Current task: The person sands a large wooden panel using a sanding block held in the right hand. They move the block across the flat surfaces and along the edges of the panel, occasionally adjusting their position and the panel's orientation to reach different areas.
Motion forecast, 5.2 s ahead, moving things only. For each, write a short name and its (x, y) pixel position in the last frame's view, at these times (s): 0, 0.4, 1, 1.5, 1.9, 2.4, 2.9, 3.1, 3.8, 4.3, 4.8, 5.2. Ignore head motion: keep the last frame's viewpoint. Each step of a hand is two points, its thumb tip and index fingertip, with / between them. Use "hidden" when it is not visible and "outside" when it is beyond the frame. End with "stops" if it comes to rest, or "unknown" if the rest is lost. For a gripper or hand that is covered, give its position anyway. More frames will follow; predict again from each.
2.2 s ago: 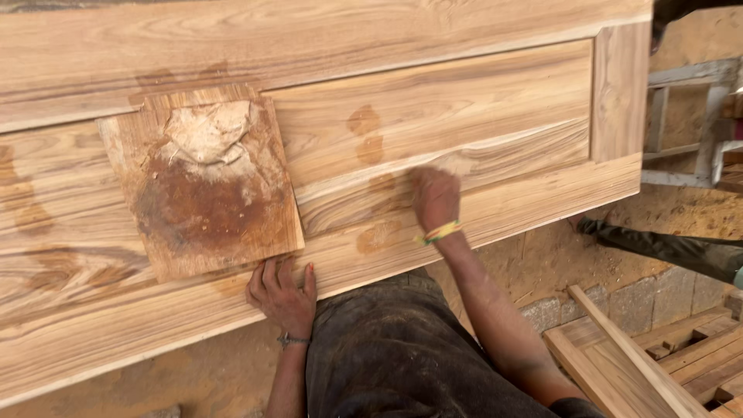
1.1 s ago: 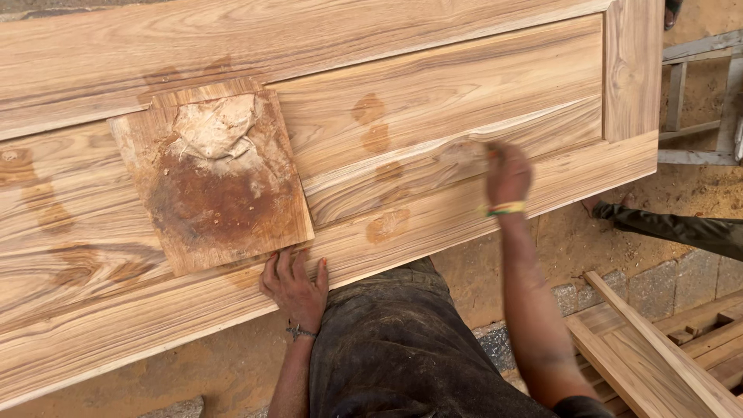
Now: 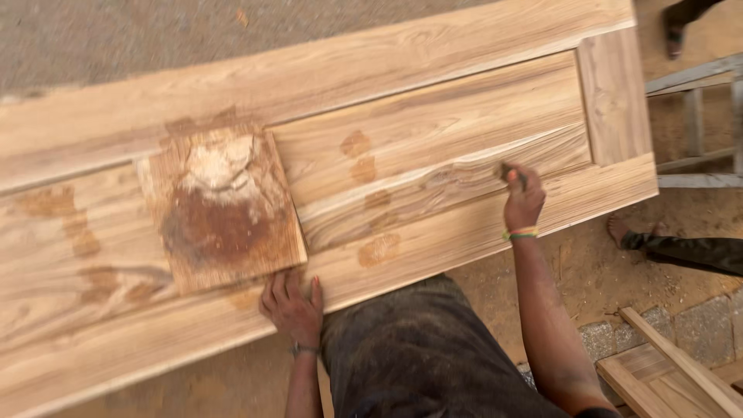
small metal putty scraper: (509, 173) (513, 127) (485, 150) (490, 91) (446, 126) (487, 127) (500, 122) (517, 115) (549, 88) (474, 125) (566, 77) (480, 125)
left hand: (315, 276)/(292, 270) (323, 274)/(306, 270) (301, 265)/(285, 265) (300, 253)/(285, 252) (305, 251)/(287, 250) (305, 252)/(288, 252) (305, 263)/(288, 263) (304, 265)/(287, 266) (313, 258)/(295, 257) (315, 262)/(298, 263) stops
right hand: (509, 171)/(506, 166) (519, 135)/(516, 124) (498, 154)/(489, 148) (495, 93)/(490, 89) (450, 132)/(447, 129) (497, 130)/(484, 119) (510, 121)/(501, 113) (524, 108)/(514, 103) (555, 89)/(553, 86) (475, 128)/(474, 123) (574, 79)/(568, 73) (482, 132)/(482, 124)

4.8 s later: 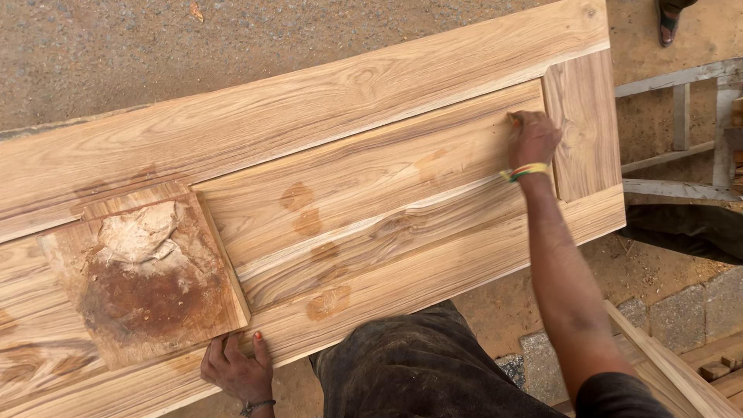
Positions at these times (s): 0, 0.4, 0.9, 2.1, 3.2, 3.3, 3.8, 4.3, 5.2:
small metal putty scraper: (513, 118) (420, 181) (478, 155) (494, 166) (521, 126) (525, 104) (483, 139) (500, 132) (531, 130)
left hand: (255, 333)/(236, 336) (257, 334)/(237, 338) (262, 330)/(242, 332) (262, 316)/(238, 316) (260, 322)/(241, 324) (258, 325)/(240, 325) (261, 320)/(243, 321) (258, 315)/(240, 315) (262, 325)/(242, 327)
right hand: (521, 121)/(515, 114) (422, 189)/(422, 179) (482, 159)/(478, 150) (499, 167)/(497, 163) (525, 124)/(519, 122) (528, 105)/(523, 102) (490, 143)/(485, 136) (505, 134)/(495, 125) (545, 126)/(528, 126)

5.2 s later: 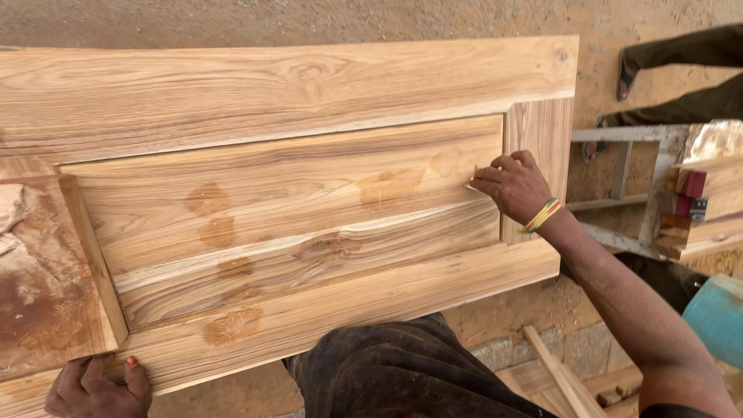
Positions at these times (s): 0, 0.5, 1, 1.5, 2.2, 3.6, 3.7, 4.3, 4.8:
small metal putty scraper: (474, 186) (447, 180) (496, 143) (453, 204) (449, 219) (462, 245) (478, 229) (488, 230) (477, 214)
left hand: (128, 361)/(100, 362) (139, 360)/(111, 356) (135, 349)/(108, 349) (138, 348)/(113, 348) (142, 351)/(120, 349) (142, 366)/(119, 363) (147, 359)/(130, 362) stops
right hand: (488, 184)/(471, 181) (456, 183)/(448, 178) (497, 145)/(490, 146) (457, 205)/(452, 200) (457, 228)/(446, 208) (480, 243)/(462, 234) (486, 227)/(469, 223) (500, 224)/(480, 222) (487, 208)/(472, 209)

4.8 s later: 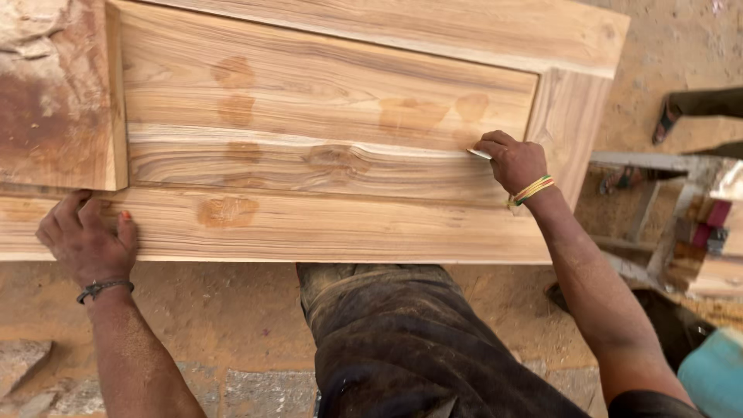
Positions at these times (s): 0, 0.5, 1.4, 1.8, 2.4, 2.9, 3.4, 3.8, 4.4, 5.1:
small metal putty scraper: (479, 153) (554, 222) (527, 230) (518, 244) (514, 251) (484, 251) (481, 248) (445, 241) (504, 234) (500, 221)
left hand: (112, 221)/(97, 214) (129, 279)/(108, 279) (154, 168)/(123, 162) (153, 166)/(125, 163) (175, 162)/(129, 146) (180, 163)/(147, 149) (176, 170)/(142, 152) (182, 170)/(150, 154) (401, 205)/(397, 185) (415, 221)/(415, 206)
right hand: (491, 147)/(475, 148) (569, 227)/(551, 216) (526, 236)/(521, 240) (517, 249)/(522, 241) (526, 258)/(513, 255) (493, 256)/(483, 251) (489, 252)/(479, 250) (456, 244)/(447, 241) (507, 237)/(506, 229) (501, 227)/(503, 217)

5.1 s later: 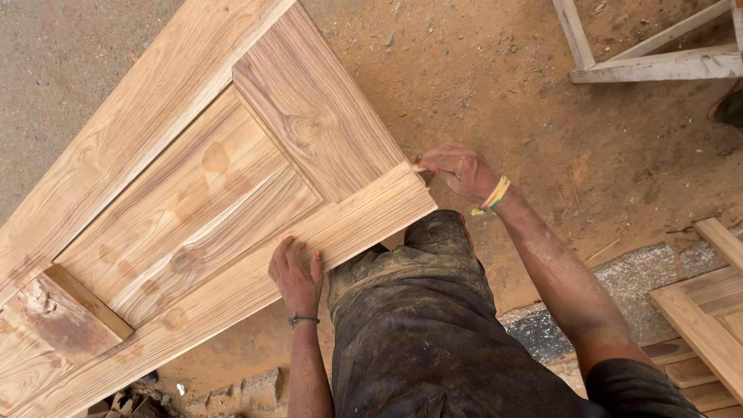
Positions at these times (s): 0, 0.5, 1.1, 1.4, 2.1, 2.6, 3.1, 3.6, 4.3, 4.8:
small metal putty scraper: (423, 170) (431, 192) (437, 182) (433, 187) (424, 200) (418, 209) (302, 246) (48, 300) (58, 298) (80, 287)
left hand: (316, 253)/(301, 244) (312, 252)/(294, 245) (305, 261)/(290, 252) (289, 275)/(276, 269) (295, 273)/(280, 267) (292, 281)/(276, 276) (262, 330)/(250, 329) (165, 344)/(154, 357) (162, 306)/(136, 323) (164, 309)/(136, 325)
right hand: (435, 172)/(420, 164) (442, 194)/(432, 190) (440, 184)/(437, 173) (411, 179)/(411, 175) (378, 195)/(386, 187) (417, 205)/(418, 194) (299, 248)/(295, 230) (53, 297)/(40, 302) (61, 294)/(54, 302) (75, 286)/(80, 285)

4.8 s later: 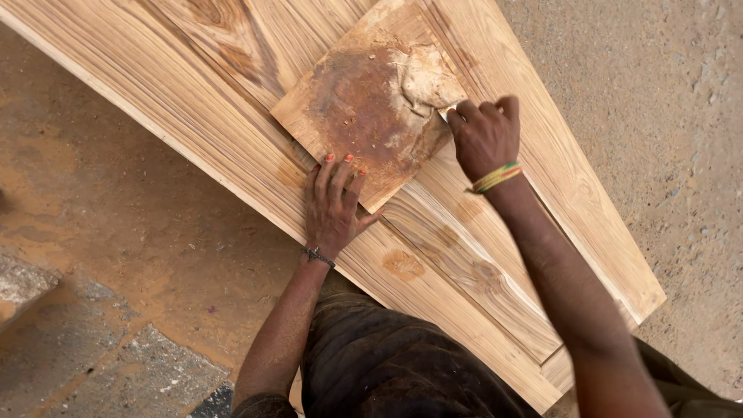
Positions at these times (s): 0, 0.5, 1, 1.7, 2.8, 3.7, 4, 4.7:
small metal putty scraper: (448, 114) (558, 228) (565, 391) (560, 331) (527, 301) (541, 304) (536, 326) (542, 330)
left hand: (384, 210)/(363, 171) (389, 207)/(361, 164) (374, 204)/(346, 164) (384, 224)/(366, 201) (385, 218)/(355, 193) (374, 209)/(349, 191) (372, 216)/(349, 192) (367, 216)/(344, 193)
right hand: (458, 119)/(451, 117) (566, 234)/(556, 221) (572, 399)/(568, 384) (557, 337)/(565, 327) (525, 311)/(526, 303) (548, 311)/(539, 302) (543, 336)/(534, 326) (551, 331)/(538, 325)

